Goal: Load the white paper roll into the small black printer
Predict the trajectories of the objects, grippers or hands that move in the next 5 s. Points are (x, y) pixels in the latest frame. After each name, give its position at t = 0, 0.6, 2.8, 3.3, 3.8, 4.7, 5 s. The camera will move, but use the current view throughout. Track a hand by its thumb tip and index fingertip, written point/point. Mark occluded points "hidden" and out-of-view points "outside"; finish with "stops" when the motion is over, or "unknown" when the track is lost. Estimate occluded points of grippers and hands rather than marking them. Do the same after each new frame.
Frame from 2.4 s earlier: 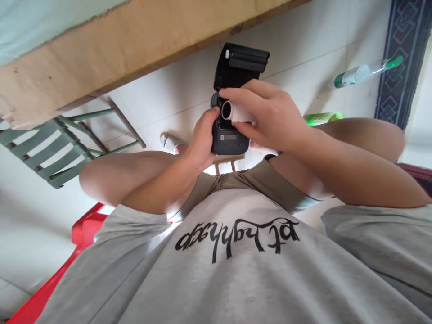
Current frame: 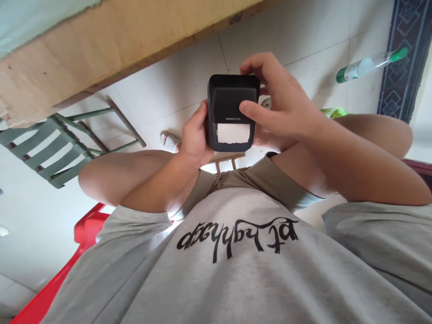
small black printer: (232, 113) (230, 113) (207, 128) (212, 127) (223, 120) (233, 112) (239, 114)
white paper roll: (234, 132) (228, 131) hidden hidden (286, 26) (235, 108) (241, 114)
left hand: (205, 83)/(229, 100) (206, 86)/(218, 101) (190, 114)/(198, 126) (191, 109)/(204, 124) (209, 103)/(220, 114) (221, 85)/(229, 106) (244, 124)/(231, 108)
right hand: (242, 106)/(235, 77) (237, 127)/(225, 80) unknown

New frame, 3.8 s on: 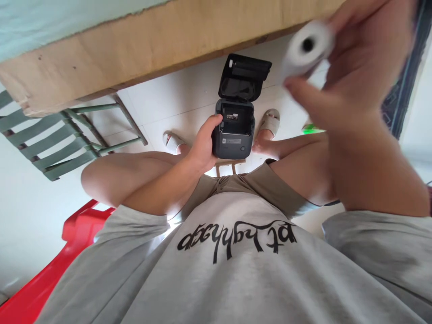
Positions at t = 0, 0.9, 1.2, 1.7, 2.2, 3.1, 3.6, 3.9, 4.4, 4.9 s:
small black printer: (234, 126) (245, 120) (249, 122) (253, 120) (252, 113) (224, 117) (241, 103) (250, 101) (237, 108) (230, 112)
white paper roll: (306, 50) (245, 116) (252, 122) (253, 137) (249, 134) (225, 138) (239, 127) (249, 125) (235, 129) (231, 134)
left hand: (223, 109)/(231, 120) (237, 94)/(242, 114) (254, 132)/(242, 115) (258, 132)/(242, 110) (254, 106)/(246, 105) (220, 111)/(220, 108) (238, 95)/(234, 94) (253, 96)/(240, 94) (222, 89)/(233, 97) (214, 95)/(224, 104)
right hand: (277, 77)/(282, 53) (250, 120)/(256, 128) (273, 115)/(278, 117) (268, 109)/(269, 87) (246, 119)/(254, 80) (219, 118)/(223, 85) (236, 106)/(244, 69) (248, 106)/(251, 69) (242, 105)/(242, 76) (239, 125)/(227, 79)

